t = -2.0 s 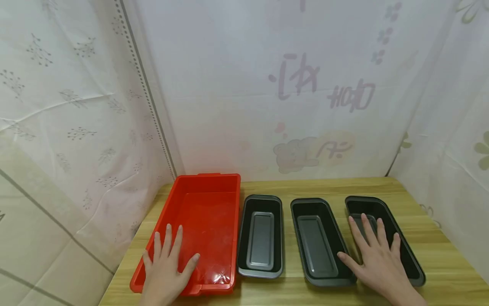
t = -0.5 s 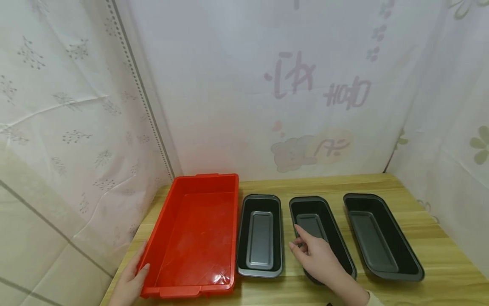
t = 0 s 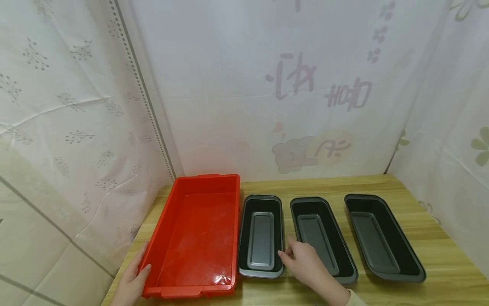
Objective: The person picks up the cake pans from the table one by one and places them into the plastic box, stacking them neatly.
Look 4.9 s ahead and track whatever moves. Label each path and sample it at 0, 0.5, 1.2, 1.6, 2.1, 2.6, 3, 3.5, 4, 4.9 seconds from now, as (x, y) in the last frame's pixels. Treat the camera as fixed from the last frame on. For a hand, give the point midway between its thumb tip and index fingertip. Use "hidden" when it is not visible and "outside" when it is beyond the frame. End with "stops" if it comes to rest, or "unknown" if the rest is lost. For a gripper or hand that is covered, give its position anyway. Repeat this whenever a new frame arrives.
dark gray loaf pan: (261, 236) (261, 236) (262, 236) (263, 235) (267, 233) (271, 226) (270, 220) (261, 215) (247, 214) (226, 216)
right hand: (274, 254) (274, 248) (276, 248) (277, 244) (283, 242) (288, 236) (289, 231) (279, 224) (266, 222) (241, 221)

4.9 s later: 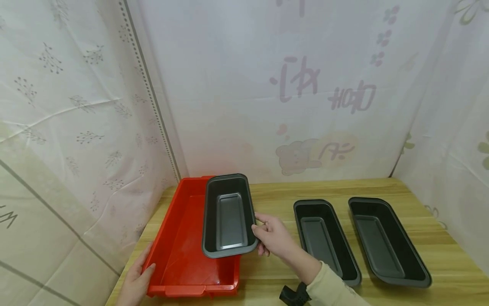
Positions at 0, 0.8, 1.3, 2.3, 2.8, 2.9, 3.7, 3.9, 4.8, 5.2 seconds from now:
dark gray loaf pan: (229, 216) (214, 221) (208, 225) (206, 229) (206, 230) stops
right hand: (244, 221) (227, 225) (221, 228) (217, 230) (215, 233) (215, 236) (219, 251) (219, 254) (228, 235) (250, 235)

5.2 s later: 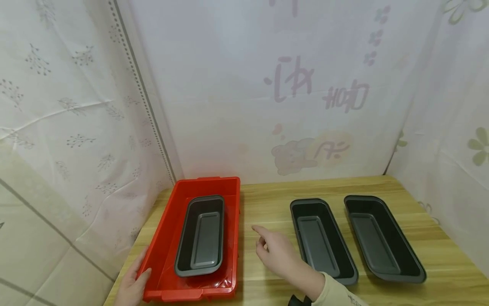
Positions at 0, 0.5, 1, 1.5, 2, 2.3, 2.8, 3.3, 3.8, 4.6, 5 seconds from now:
dark gray loaf pan: (322, 241) (322, 241) (322, 241) (322, 241) (322, 241) (322, 241) (322, 242) (321, 242) (321, 241) (320, 234) (315, 232)
right hand: (247, 236) (283, 233) (305, 238) (332, 245) (345, 256) (344, 262) (344, 259) (344, 258) (343, 256) (341, 251) (336, 247)

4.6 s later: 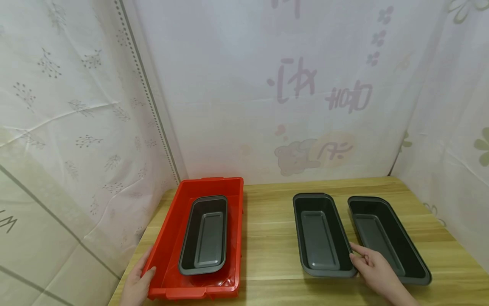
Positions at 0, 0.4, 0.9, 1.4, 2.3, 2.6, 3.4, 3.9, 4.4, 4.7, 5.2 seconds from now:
dark gray loaf pan: (323, 235) (318, 232) (311, 229) (302, 227) (288, 223) (283, 222) (269, 220) (262, 218) (255, 218) (251, 217) (244, 218)
right hand: (344, 252) (339, 247) (332, 243) (324, 242) (307, 235) (303, 233) (286, 228) (278, 227) (273, 224) (269, 224) (261, 224)

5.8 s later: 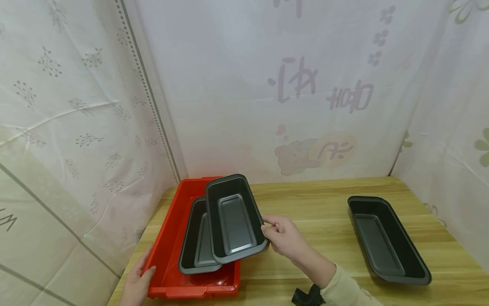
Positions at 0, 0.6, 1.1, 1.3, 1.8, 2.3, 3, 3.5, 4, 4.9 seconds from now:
dark gray loaf pan: (235, 218) (227, 221) (219, 225) (216, 227) (210, 230) (207, 232) (204, 232) stops
right hand: (251, 224) (242, 226) (234, 229) (231, 230) (222, 233) (220, 234) (216, 236) (216, 238) (216, 243) (220, 246)

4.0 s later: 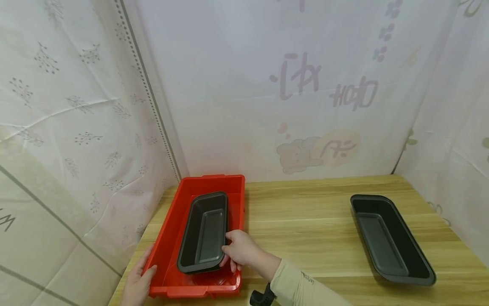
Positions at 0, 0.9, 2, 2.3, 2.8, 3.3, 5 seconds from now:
right hand: (217, 242) (221, 246) (276, 238) (292, 237) (319, 241) (346, 240) (425, 267)

